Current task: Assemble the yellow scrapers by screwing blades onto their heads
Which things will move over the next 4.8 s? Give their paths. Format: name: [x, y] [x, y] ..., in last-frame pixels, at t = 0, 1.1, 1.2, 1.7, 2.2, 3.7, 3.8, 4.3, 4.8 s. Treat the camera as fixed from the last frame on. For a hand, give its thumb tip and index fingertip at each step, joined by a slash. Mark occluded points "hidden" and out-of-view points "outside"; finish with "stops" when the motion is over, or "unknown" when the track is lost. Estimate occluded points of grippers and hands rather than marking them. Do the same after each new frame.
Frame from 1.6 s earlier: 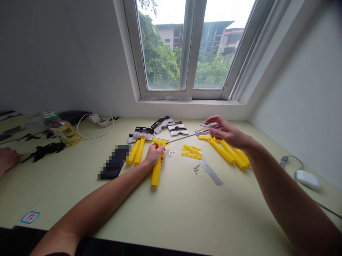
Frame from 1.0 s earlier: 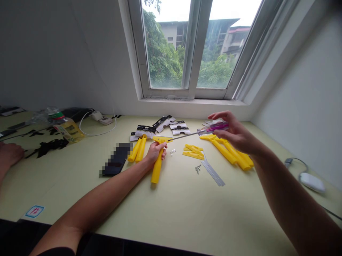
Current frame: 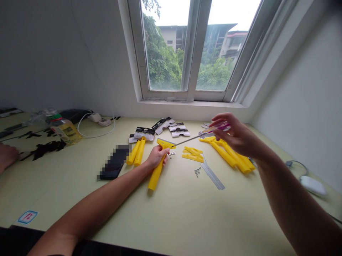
purple-handled screwdriver: [205, 133] [202, 136] [203, 135] [205, 135] [203, 134] [207, 133] [208, 130] [209, 148] [209, 154]
left hand: [172, 149]/[168, 153] [171, 147]/[167, 151] [171, 147]/[167, 151] [172, 148]/[167, 151] [171, 147]/[167, 151] [170, 148]/[167, 151] [170, 148]/[167, 151] [169, 148]/[168, 151] [164, 145]/[170, 150]
right hand: [213, 129]/[212, 122] [212, 134]/[212, 125] [212, 135]/[212, 127] [210, 133]/[212, 130] [213, 127]/[217, 127] [217, 120]/[221, 125] [218, 120]/[222, 124] [216, 154]/[218, 151] [208, 150]/[212, 149]

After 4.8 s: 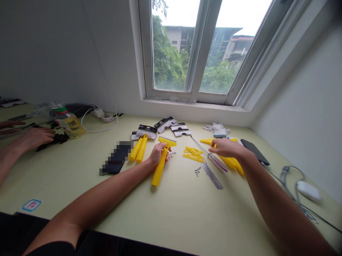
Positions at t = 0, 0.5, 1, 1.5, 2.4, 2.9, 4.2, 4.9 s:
yellow scraper: [161, 163] [159, 161] [155, 158] [168, 132] [170, 124] [183, 126] [198, 147] [197, 154]
black and white packaging card: [179, 127] [178, 126] [181, 127] [187, 129] [174, 142] [180, 138] [194, 128] [195, 131]
left hand: [167, 143]/[172, 149] [165, 141]/[171, 149] [165, 143]/[170, 148] [170, 124]/[166, 122] [166, 115]/[164, 113] [175, 117]/[175, 118] [179, 121]/[183, 122] [183, 127]/[182, 131]
right hand: [209, 151]/[213, 150] [182, 127]/[186, 127] unknown

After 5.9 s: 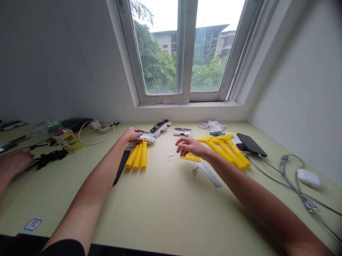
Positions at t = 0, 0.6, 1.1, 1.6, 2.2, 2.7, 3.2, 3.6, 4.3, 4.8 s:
yellow scraper: [219, 150] [219, 150] [220, 151] [184, 145] [168, 145] [168, 146] [169, 147] [173, 151] [172, 175] [172, 177]
metal scraper blade: hidden hidden hidden hidden [212, 175] [213, 172] [214, 166] [200, 142] [190, 142] [186, 146]
left hand: [144, 135]/[140, 135] [152, 130]/[151, 129] [180, 154]/[178, 152] [183, 136]/[186, 139] [175, 135]/[177, 139] [176, 135]/[178, 140] [177, 137]/[180, 142] [181, 141]/[184, 147] [176, 157]/[181, 162] [178, 161]/[184, 165]
right hand: [177, 146]/[178, 147] [194, 144]/[190, 144] [213, 148]/[218, 147] [183, 141]/[189, 143] [204, 163]/[205, 160] [206, 166]/[208, 161] [209, 161]/[209, 159] [200, 138]/[203, 138] [187, 136]/[185, 135] [183, 141]/[181, 137]

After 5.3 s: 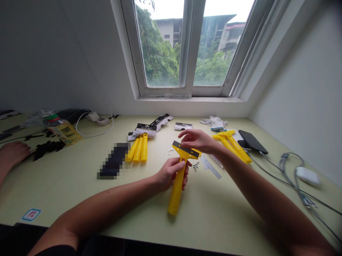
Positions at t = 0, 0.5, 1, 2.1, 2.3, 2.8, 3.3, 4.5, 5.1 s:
yellow scraper: [180, 178] [177, 185] [170, 180] [166, 174] [167, 174] [168, 174] [168, 174] [166, 174] [163, 169]
metal scraper blade: [186, 149] [183, 153] [178, 151] [172, 147] [170, 145] [169, 144] [169, 143] [172, 145] [167, 140]
yellow plastic clamp plate: hidden hidden [189, 146] [188, 140] [176, 146] [170, 148] [169, 147] [172, 149] [166, 144]
left hand: [186, 162]/[191, 166] [183, 155]/[185, 162] [179, 150]/[179, 158] [174, 146]/[173, 152] [174, 146]/[173, 152] [172, 149]/[173, 154] [169, 149]/[174, 154] [172, 148]/[173, 154] [168, 145]/[169, 149]
right hand: [182, 145]/[180, 139] [178, 151]/[176, 145] [183, 142]/[181, 142] [188, 138]/[188, 139] [177, 144]/[177, 146] [174, 148]/[175, 149] [174, 150]/[168, 151] [203, 161]/[198, 162] [195, 157]/[192, 158]

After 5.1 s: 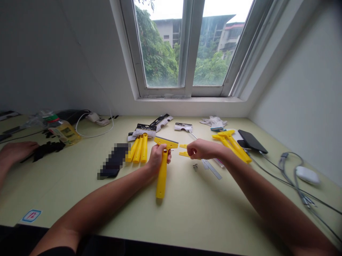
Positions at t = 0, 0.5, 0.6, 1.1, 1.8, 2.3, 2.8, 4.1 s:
small metal screw: [189, 154] [187, 161] stops
right hand: [194, 157]/[192, 158] [184, 154]/[183, 156] [179, 151]/[178, 152] [175, 149]/[177, 151] [173, 146]/[174, 148] [172, 148]/[174, 144] [173, 150]/[174, 146] [172, 145]/[171, 146]

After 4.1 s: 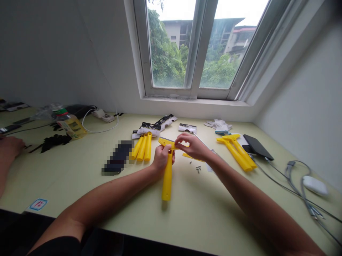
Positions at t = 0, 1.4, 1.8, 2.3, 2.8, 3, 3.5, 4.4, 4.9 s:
metal scraper blade: [169, 140] [172, 142] [172, 141] [173, 142] [176, 140] [178, 141] stops
yellow plastic clamp plate: [168, 143] [171, 145] [171, 144] [172, 144] [175, 144] [177, 144] stops
left hand: [172, 144]/[173, 149] [176, 147]/[175, 153] [176, 146]/[175, 149] [176, 148]/[176, 151] [178, 146]/[177, 145] [177, 146]/[175, 136] [182, 151]/[185, 149] [181, 150]/[183, 150] [181, 147]/[181, 146]
right hand: [177, 146]/[176, 146] [179, 150]/[176, 141] [180, 149]/[179, 146] [180, 151]/[180, 146] [182, 150]/[183, 145] [184, 150]/[184, 145] [182, 148]/[181, 143] [184, 139]/[182, 135] [187, 135]/[182, 136]

